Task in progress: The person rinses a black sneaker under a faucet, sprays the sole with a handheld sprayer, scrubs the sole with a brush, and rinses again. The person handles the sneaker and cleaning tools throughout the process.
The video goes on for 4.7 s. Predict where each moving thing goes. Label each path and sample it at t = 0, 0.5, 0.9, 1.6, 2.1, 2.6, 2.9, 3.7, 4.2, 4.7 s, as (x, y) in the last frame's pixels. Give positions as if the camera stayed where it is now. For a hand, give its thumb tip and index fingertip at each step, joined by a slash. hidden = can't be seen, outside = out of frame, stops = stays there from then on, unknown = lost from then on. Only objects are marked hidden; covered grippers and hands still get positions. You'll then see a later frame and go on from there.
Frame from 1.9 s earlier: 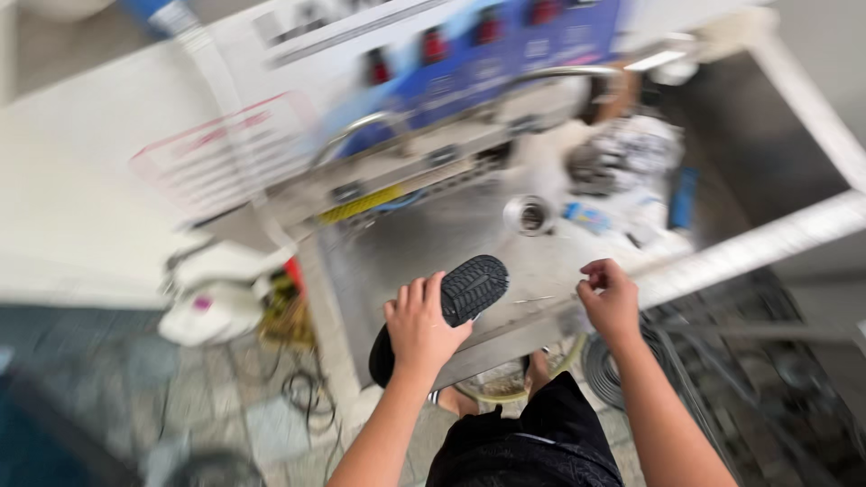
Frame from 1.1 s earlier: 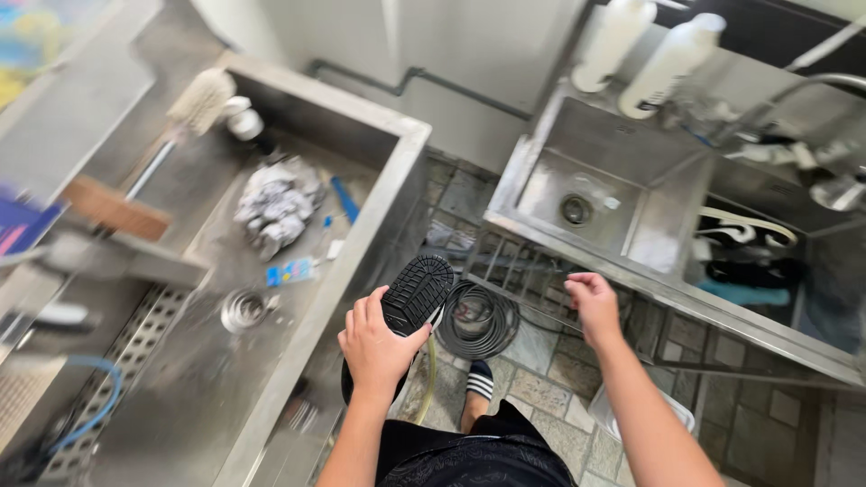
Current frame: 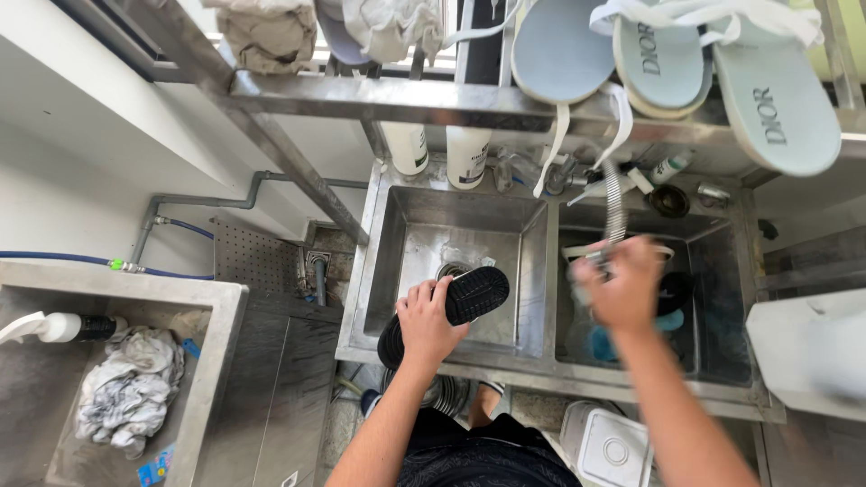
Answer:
flexible chrome sink faucet with spray head: (616, 216) (542, 221) stops
right hand: (580, 271)/(591, 263) (582, 209)/(597, 178) (535, 263)/(535, 258) (492, 292)/(490, 293) (492, 289)/(498, 285) (496, 291)/(501, 289) (470, 289)/(484, 274) (518, 264)/(513, 257) (494, 282)/(503, 275) (485, 302)/(489, 279)

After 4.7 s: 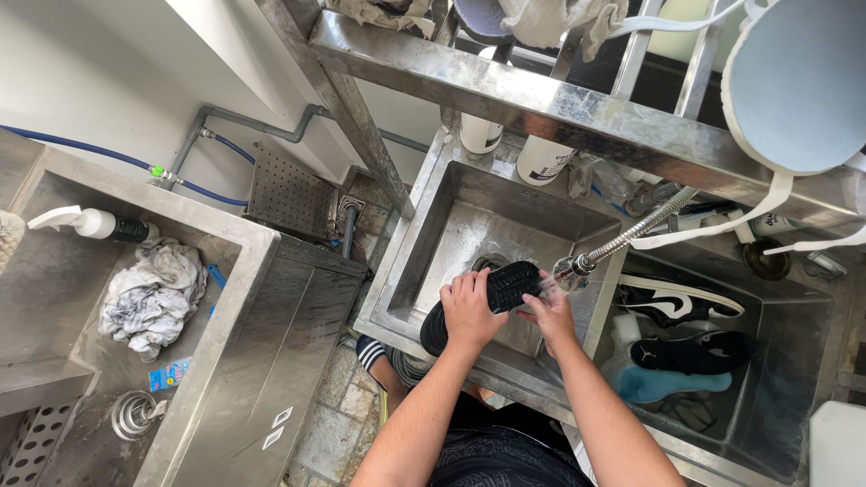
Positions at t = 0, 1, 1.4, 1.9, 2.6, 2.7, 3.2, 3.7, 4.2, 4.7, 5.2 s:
black and white sneaker: (483, 300) (483, 303) (483, 302) (483, 304) (472, 310) (465, 306) (388, 381) outside outside outside outside
left hand: (502, 311)/(485, 269) (505, 312)/(487, 272) (504, 314)/(486, 270) (504, 315)/(484, 271) (490, 320)/(479, 275) (486, 321)/(471, 273) (416, 391)/(379, 353) outside outside outside outside
right hand: (529, 296)/(539, 271) (531, 284)/(537, 269) (512, 271)/(541, 264) (559, 277)/(559, 273) (669, 200)/(668, 197) (677, 192)/(676, 188) (620, 339)/(632, 331) (347, 479)/(342, 463) outside outside outside

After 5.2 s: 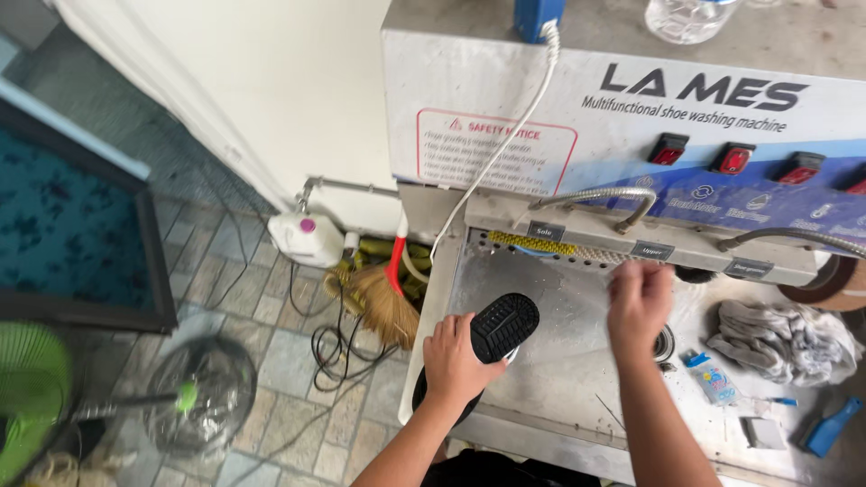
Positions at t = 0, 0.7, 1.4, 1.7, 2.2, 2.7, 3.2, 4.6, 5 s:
black and white sneaker: (480, 349) (493, 322) (510, 331) (519, 319) (526, 317) (528, 325) (527, 315) (530, 339) (522, 321)
left hand: (501, 360)/(474, 312) (511, 333)/(484, 289) (522, 324)/(511, 285) (506, 291)/(506, 290) (513, 286)/(512, 294) (515, 297)/(511, 299) (514, 288)/(511, 296) (507, 328)/(508, 313) (483, 325)/(485, 321)
right hand: (633, 263)/(633, 272) (700, 203)/(712, 232) (529, 311)/(523, 313) (538, 291)/(521, 299) (543, 294)/(524, 303) (544, 306)/(526, 315) (542, 293)/(527, 296) (546, 334)/(540, 311) (600, 319)/(589, 313)

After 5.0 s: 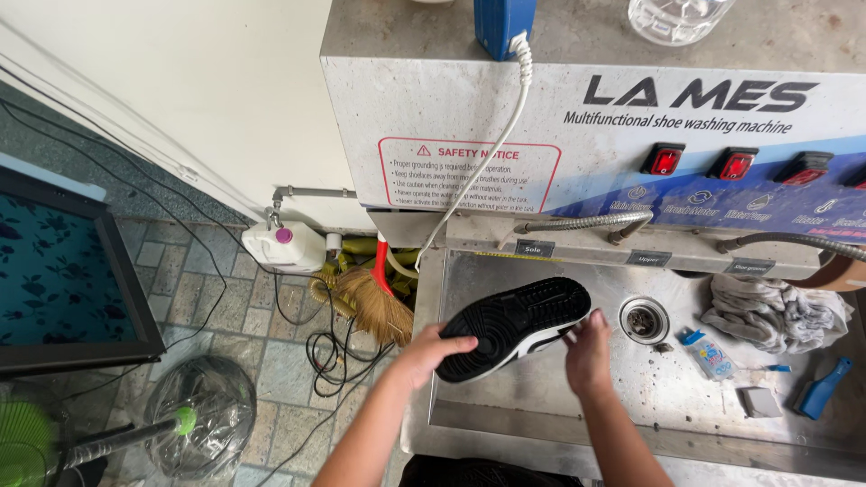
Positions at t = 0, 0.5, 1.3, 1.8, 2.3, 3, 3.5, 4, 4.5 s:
black and white sneaker: (514, 329) (511, 298) (522, 297) (534, 303) (549, 316) (546, 299) (534, 308) (510, 337) (440, 354)
left hand: (474, 345)/(476, 335) (447, 270)/(463, 283) (446, 268)/(464, 280) (456, 282)/(474, 284) (498, 302)/(492, 275) (490, 272)/(487, 260) (477, 328)/(480, 293) (462, 343)/(455, 321) (401, 366)/(399, 358)
right hand: (592, 314)/(580, 307) (554, 314)/(566, 284) (561, 293)/(569, 279) (576, 310)/(587, 285) (584, 342)/(604, 314) (577, 314)/(605, 288) (574, 348)/(605, 298) (560, 352)/(563, 297) (656, 231)/(662, 232)

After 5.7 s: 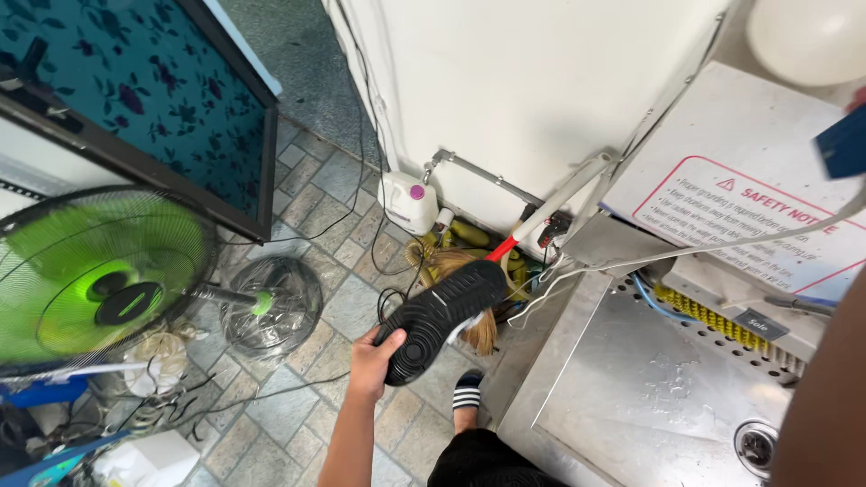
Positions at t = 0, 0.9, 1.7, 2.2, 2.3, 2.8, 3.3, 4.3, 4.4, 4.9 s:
black and white sneaker: (440, 318) (503, 380) (528, 369) (528, 367) (528, 367) (527, 365) (528, 368) stops
left hand: (403, 334)/(403, 327) (479, 405)/(467, 392) (535, 410)/(500, 356) stops

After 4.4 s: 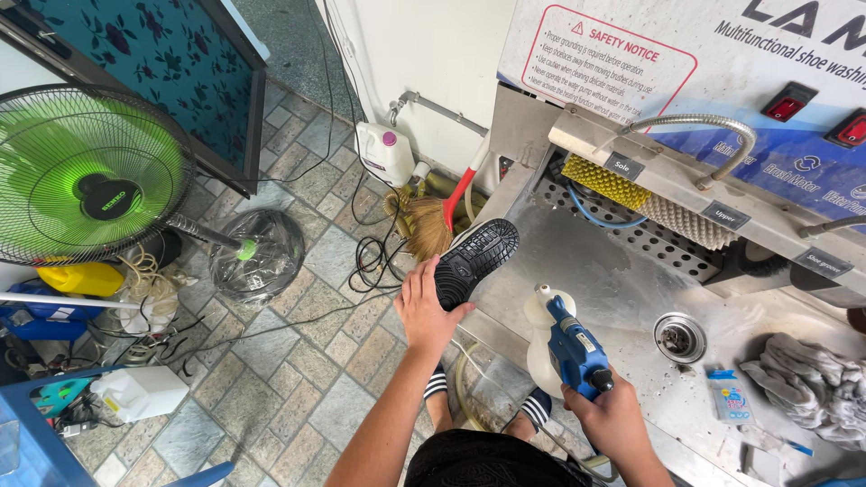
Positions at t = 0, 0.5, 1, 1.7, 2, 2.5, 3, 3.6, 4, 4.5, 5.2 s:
blue spray gun with white tank: (567, 346) (569, 346) (565, 345) (560, 345) (559, 343) (556, 340) (559, 335) (559, 332) (555, 337) (551, 337) (552, 345)
right hand: (566, 389)/(573, 373) (567, 389)/(574, 374) (563, 385)/(571, 369) (557, 385)/(562, 368) (557, 382)/(562, 365) (555, 381)/(561, 362) (553, 375)/(559, 357) (554, 374)/(559, 358) (554, 377)/(559, 360) (554, 378)/(558, 358) (549, 386)/(555, 358)

